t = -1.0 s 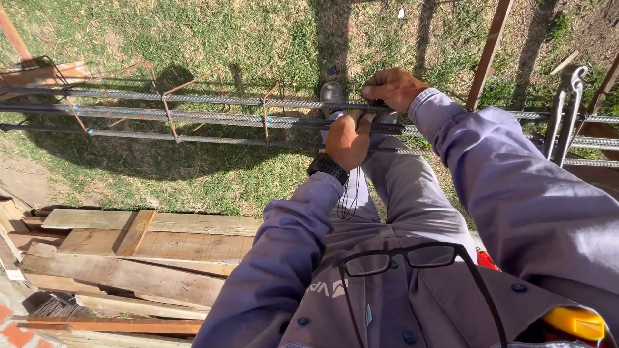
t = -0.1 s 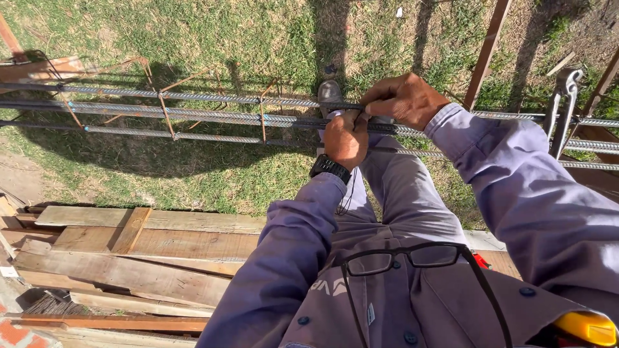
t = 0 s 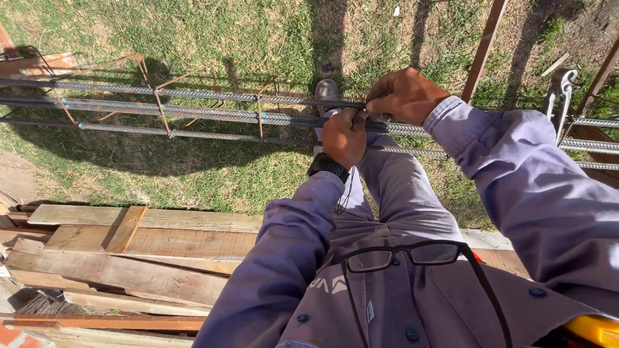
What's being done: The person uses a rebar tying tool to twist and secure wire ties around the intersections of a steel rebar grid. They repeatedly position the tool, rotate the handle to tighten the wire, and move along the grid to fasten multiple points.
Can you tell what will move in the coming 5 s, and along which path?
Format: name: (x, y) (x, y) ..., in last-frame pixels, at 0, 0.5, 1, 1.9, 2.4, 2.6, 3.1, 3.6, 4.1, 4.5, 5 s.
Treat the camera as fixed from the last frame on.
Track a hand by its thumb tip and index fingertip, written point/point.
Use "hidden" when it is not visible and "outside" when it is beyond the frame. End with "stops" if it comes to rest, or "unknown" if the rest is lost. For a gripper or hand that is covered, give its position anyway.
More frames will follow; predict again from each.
thin dark tie wire: (349, 180) (349, 179) (361, 120) (367, 112) (364, 114) (363, 117) (364, 115) (373, 111) (382, 91) hidden hidden
left hand: (361, 112)/(362, 114) (359, 115)/(361, 114) (361, 117)/(361, 116) (365, 116)/(363, 113) (364, 117)/(365, 113) (362, 119)/(362, 111) (366, 126)/(360, 128) (359, 79)/(371, 102) (397, 79)/(391, 86) (410, 85)/(392, 88) (381, 18)/(378, 60)
right hand: (368, 112)/(367, 107) (373, 117)/(376, 119) (372, 115)/(374, 104) (371, 120)/(374, 114) (367, 109)/(370, 115) (366, 107)/(371, 107) (364, 107)/(370, 103) (366, 111)/(371, 103) (363, 116)/(367, 106) (362, 106)/(371, 99) (359, 104)/(374, 101)

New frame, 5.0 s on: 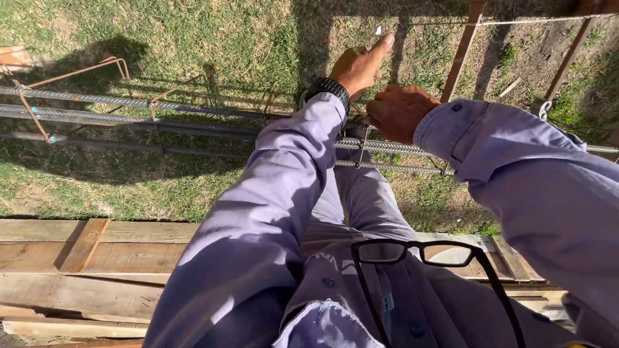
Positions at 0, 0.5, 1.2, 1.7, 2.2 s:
steel tying pliers: (542, 112) (542, 112) (542, 112) (524, 155) (554, 148)
thin dark tie wire: hidden hidden (364, 119) (358, 94) (368, 99)
left hand: (389, 38)/(378, 76) (368, 127)/(366, 113) (369, 123)/(370, 118) (374, 115)/(368, 124) (394, 111)/(380, 112)
right hand: (363, 117)/(376, 114) (372, 110)/(384, 116) (560, 59)/(550, 54) (503, 172)/(534, 162) (539, 173)/(536, 162)

